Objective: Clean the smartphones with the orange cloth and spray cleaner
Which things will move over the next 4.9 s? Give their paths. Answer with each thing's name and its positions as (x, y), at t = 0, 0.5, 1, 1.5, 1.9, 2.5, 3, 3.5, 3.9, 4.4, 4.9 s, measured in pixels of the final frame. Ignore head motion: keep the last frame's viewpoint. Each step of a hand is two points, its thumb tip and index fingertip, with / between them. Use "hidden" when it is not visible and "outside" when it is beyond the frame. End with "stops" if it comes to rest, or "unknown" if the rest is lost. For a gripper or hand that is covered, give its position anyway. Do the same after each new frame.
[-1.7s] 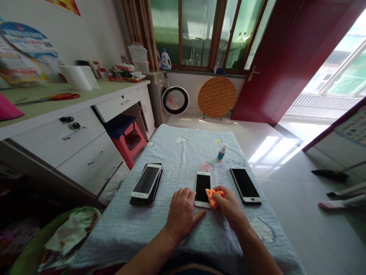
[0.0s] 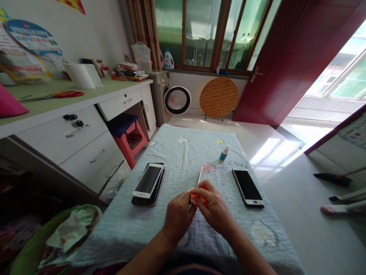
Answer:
rose gold iPhone: (198, 183) (193, 189) (192, 180) (191, 181) (191, 181) (190, 181) (192, 185) (193, 186) (195, 187) (198, 188) (198, 194)
orange cloth: (196, 196) (201, 176) (207, 167) (204, 174) (204, 172) (202, 175) (201, 170) (201, 175) (201, 173) (201, 176) (201, 177)
left hand: (195, 200)/(194, 203) (193, 198)/(193, 203) (183, 190)/(187, 186) (181, 187)/(182, 183) (181, 188)/(183, 185) (181, 188)/(182, 184) (186, 194)/(185, 186) (187, 197)/(191, 191) (190, 201)/(197, 194) (191, 203)/(203, 196) (190, 201)/(199, 199)
right hand: (196, 197)/(188, 194) (201, 176)/(197, 174) (207, 165)/(203, 162) (204, 174)/(200, 177) (205, 170)/(200, 169) (204, 173)/(200, 176) (203, 171)/(198, 166) (203, 174)/(198, 176) (204, 174)/(198, 172) (203, 176)/(197, 174) (203, 177)/(198, 176)

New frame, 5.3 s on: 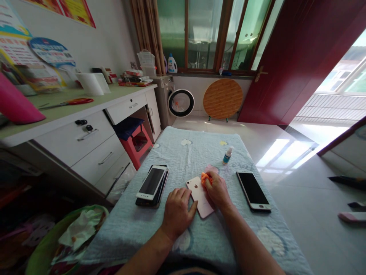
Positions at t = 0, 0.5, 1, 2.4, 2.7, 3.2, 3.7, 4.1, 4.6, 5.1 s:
rose gold iPhone: (200, 196) (200, 194) (196, 189) stops
orange cloth: (205, 179) (206, 176) (199, 181) (194, 189) (195, 197) (195, 196) (199, 176) (193, 178) (198, 202) (203, 192)
left hand: (196, 201)/(193, 195) (203, 214)/(196, 186) (193, 205)/(192, 185) (195, 204)/(191, 182) (196, 204)/(193, 185) (195, 203)/(192, 183) (195, 205)/(195, 191) (195, 205)/(192, 187) (196, 204)/(189, 182) (197, 206)/(193, 188)
right hand: (207, 178)/(204, 179) (207, 176)/(202, 174) (200, 184)/(196, 187) (192, 191)/(191, 196) (196, 202)/(195, 208) (195, 202)/(193, 208) (198, 178)/(200, 185) (192, 183)/(192, 188) (203, 198)/(197, 199) (204, 190)/(203, 193)

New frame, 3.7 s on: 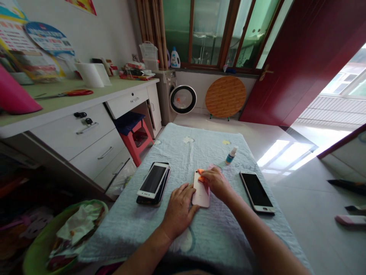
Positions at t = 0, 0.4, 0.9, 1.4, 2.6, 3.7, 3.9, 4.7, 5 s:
orange cloth: (202, 175) (196, 178) (201, 203) (206, 192) (195, 176) (210, 177) (209, 174) (213, 205) (210, 202)
left hand: (197, 205)/(197, 191) (198, 205)/(195, 187) (198, 204)/(192, 182) (200, 206)/(196, 188) (199, 203)/(193, 180) (198, 209)/(200, 186) (199, 209)/(199, 187) (202, 211)/(199, 190) (205, 211)/(200, 191)
right hand: (201, 177)/(202, 185) (195, 182)/(195, 187) (206, 198)/(200, 199) (208, 190)/(206, 193) (196, 177)/(193, 180) (211, 177)/(207, 177) (210, 174)/(207, 175) (215, 201)/(211, 204) (213, 197)/(208, 199)

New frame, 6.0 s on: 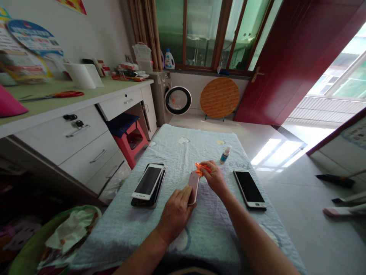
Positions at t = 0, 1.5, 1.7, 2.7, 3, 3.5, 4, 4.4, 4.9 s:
rose gold iPhone: (193, 188) (195, 187) (194, 188) (200, 194) (202, 196) (201, 192) (201, 191) (199, 189) (199, 189)
orange cloth: (201, 169) (206, 169) (208, 175) (211, 208) (214, 206) (216, 205) (200, 202) (213, 200) (215, 201)
left hand: (195, 202)/(194, 188) (185, 202)/(195, 187) (187, 198)/(192, 188) (195, 202)/(198, 197) (196, 208)/(201, 203) (195, 203)/(200, 197) stops
right hand: (201, 168)/(198, 167) (205, 167)/(203, 166) (208, 173)/(206, 170) (212, 210)/(205, 206) (215, 207)/(210, 203) (215, 208)/(210, 206) (199, 214)/(190, 211) (212, 206)/(207, 205) (196, 204)/(192, 209)

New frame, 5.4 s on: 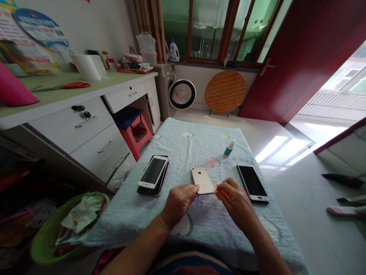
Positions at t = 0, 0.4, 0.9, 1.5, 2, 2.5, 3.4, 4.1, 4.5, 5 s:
orange cloth: (221, 193) (214, 194) (206, 195) (221, 194) (214, 197) (212, 196) (203, 197) (214, 196) (205, 197) (204, 197)
right hand: (217, 191)/(215, 194) (209, 194)/(209, 198) (201, 194)/(204, 197) (223, 187)/(222, 188) (220, 192)/(217, 187) (211, 196)/(211, 191) (203, 194)/(202, 197) (213, 193)/(211, 196) (203, 194)/(202, 200) (204, 195)/(202, 198)

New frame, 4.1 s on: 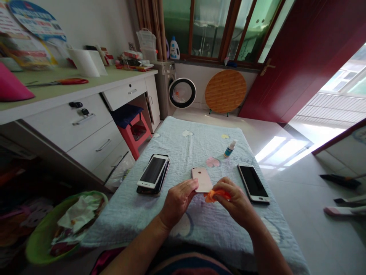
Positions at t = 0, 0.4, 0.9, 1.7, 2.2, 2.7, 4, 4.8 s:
orange cloth: (216, 196) (206, 198) (206, 197) (216, 197) (201, 197) (210, 199) (227, 193) (200, 192)
right hand: (215, 193)/(212, 196) (204, 194)/(203, 200) (205, 195)/(203, 198) (215, 194)/(215, 198) (199, 194)/(198, 197) (208, 194)/(210, 196) (226, 193)/(223, 190) (199, 194)/(203, 194)

